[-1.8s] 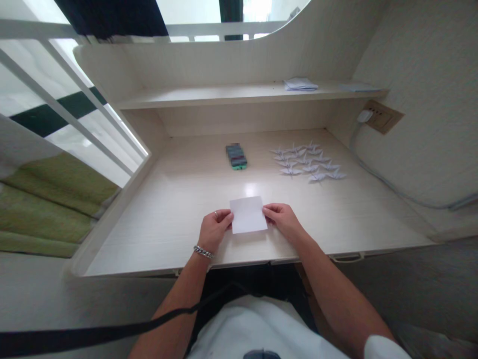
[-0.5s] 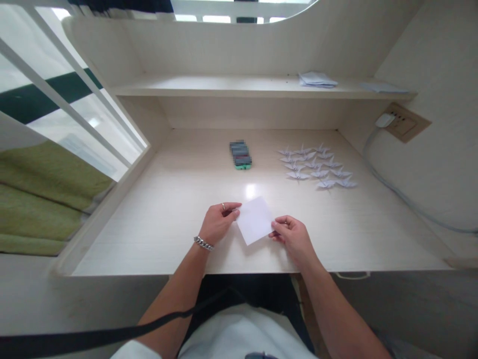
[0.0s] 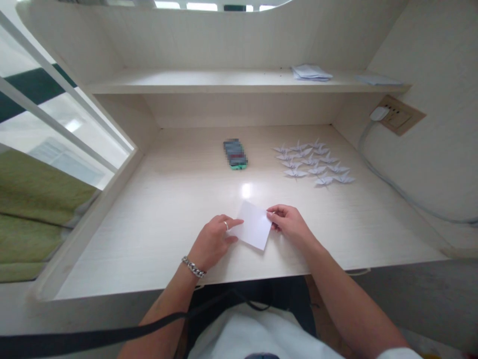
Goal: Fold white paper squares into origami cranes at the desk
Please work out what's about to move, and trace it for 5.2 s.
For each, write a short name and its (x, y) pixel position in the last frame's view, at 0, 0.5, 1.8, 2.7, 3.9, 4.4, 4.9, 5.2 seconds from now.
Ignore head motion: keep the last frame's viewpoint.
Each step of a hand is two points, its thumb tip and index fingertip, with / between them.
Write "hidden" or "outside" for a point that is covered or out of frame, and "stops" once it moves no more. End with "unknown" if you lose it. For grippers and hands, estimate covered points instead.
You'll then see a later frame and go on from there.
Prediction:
left hand: (234, 238)/(243, 224) (240, 239)/(249, 238) (237, 222)/(230, 217) (236, 223)/(229, 225) stops
right hand: (266, 214)/(265, 215) (266, 225)/(264, 215) (261, 220)/(264, 219) (262, 220)/(259, 221) stops

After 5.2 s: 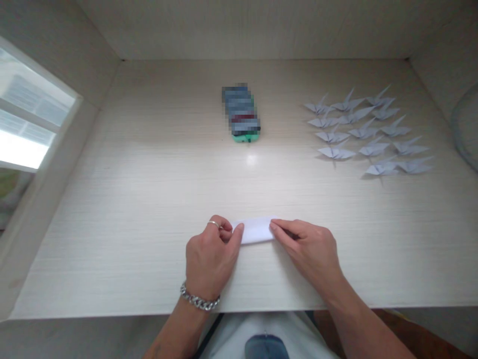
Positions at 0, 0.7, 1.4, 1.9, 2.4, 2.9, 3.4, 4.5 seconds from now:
left hand: (240, 226)/(231, 232) (241, 226)/(237, 224) (228, 233)/(229, 229) (239, 265)/(246, 238) (250, 267)/(257, 243) (235, 270)/(244, 246) (236, 266)/(246, 246) (257, 228)/(255, 231)
right hand: (276, 226)/(271, 225) (275, 225)/(272, 223) (245, 258)/(242, 235) (247, 258)/(243, 235) (265, 271)/(269, 242) (237, 287)/(245, 245) (239, 284)/(245, 247) (267, 229)/(261, 234)

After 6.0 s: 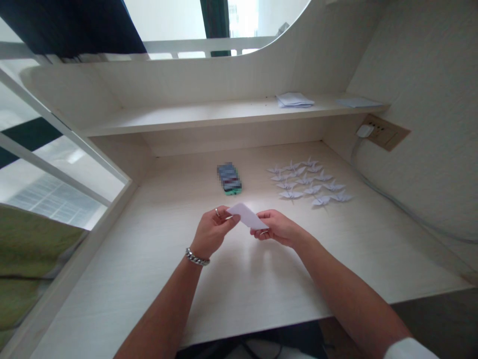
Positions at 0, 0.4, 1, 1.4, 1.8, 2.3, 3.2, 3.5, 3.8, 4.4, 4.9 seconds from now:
white paper square: (248, 217) (246, 226) (243, 234) (241, 238) (243, 235) (239, 236) (231, 248) (231, 248) (235, 251) stops
left hand: (240, 218)/(239, 217) (243, 215)/(241, 221) (248, 214)/(247, 220) (249, 214)/(246, 222) (242, 233)/(240, 230) (243, 228)/(241, 229) (237, 234)/(239, 232) (236, 236)/(238, 236) (241, 238)/(243, 237) stops
right hand: (251, 223)/(251, 228) (249, 219)/(253, 226) (251, 220)/(254, 224) (249, 227)/(255, 226) (254, 226)/(258, 226) (253, 235)/(252, 227) (249, 234)/(242, 228) (253, 229)/(247, 227) (243, 237)/(242, 237) (243, 240)/(242, 239) (244, 241)/(242, 237)

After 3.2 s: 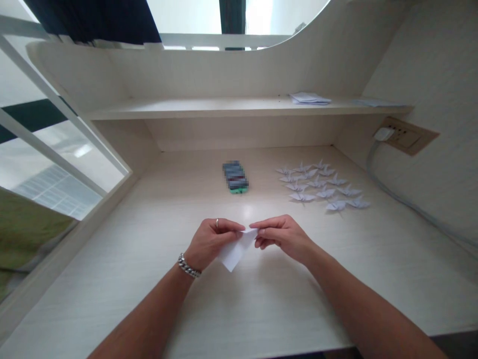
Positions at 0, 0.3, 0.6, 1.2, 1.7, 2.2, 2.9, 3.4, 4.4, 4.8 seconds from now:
left hand: (243, 234)/(245, 232) (242, 235)/(244, 236) (248, 239)/(249, 237) (247, 239)/(250, 239) (248, 241)/(251, 240) (250, 235)/(249, 236) (248, 233)/(247, 226) (249, 233)/(246, 229) (247, 235)/(245, 235) (246, 237)/(245, 237)
right hand: (258, 234)/(249, 228) (262, 229)/(255, 226) (251, 237)/(248, 238) (251, 241)/(248, 240) (252, 243)/(248, 238) (251, 241)/(248, 237) (248, 240)/(249, 238) (250, 236)/(250, 231) (250, 239)/(248, 236) (250, 239)/(252, 244)

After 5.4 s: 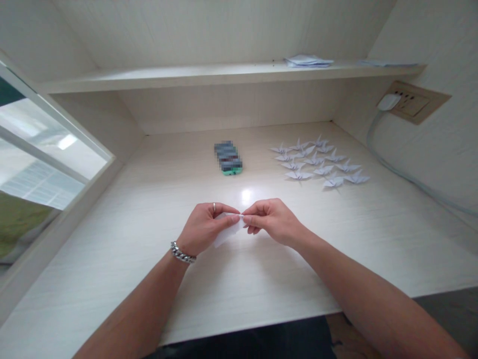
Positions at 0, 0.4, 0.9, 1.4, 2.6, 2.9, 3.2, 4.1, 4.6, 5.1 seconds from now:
white paper square: (231, 229) (231, 232) (231, 227) (230, 226) (230, 224) (230, 230) (232, 234) (231, 223) (233, 226) (226, 216)
left hand: (239, 218)/(240, 219) (241, 217)/(239, 217) (233, 208)/(236, 202) (243, 223)/(239, 222) (237, 213)/(234, 221) (239, 218)/(238, 225) (242, 220)/(240, 228) (235, 214)/(231, 218) (238, 214)/(234, 220) (223, 206)/(219, 209)
right hand: (241, 220)/(240, 223) (239, 220)/(242, 224) (242, 217)/(248, 224) (240, 218)/(247, 226) (247, 214)/(250, 222) (247, 219)/(248, 227) (244, 222)/(246, 230) (254, 223)/(252, 229) (250, 217)/(246, 221) (256, 210)/(255, 210)

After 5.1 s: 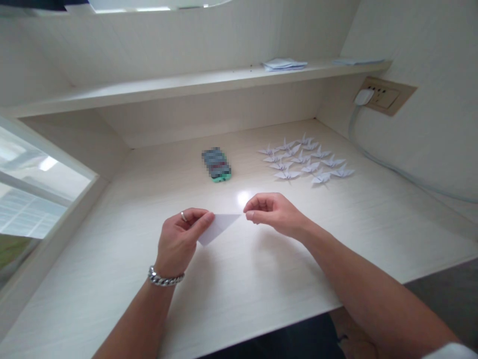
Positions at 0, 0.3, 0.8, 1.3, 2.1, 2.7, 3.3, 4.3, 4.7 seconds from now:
white paper square: (217, 225) (226, 232) (245, 222) (234, 223) (235, 224) (229, 234) stops
left hand: (213, 216)/(210, 219) (226, 222)/(224, 227) (224, 222)/(224, 229) (225, 216)/(227, 226) (232, 224)/(233, 223) (225, 224)/(226, 222) (225, 220)/(226, 214) (233, 225)/(228, 218) (234, 225)/(229, 218)
right hand: (247, 216)/(246, 216) (242, 214)/(243, 218) (253, 197)/(258, 203) (238, 214)/(244, 222) (239, 215)/(242, 221) (240, 224)/(233, 219) (236, 227)/(234, 222) (234, 226)/(234, 226) (235, 225)/(233, 227)

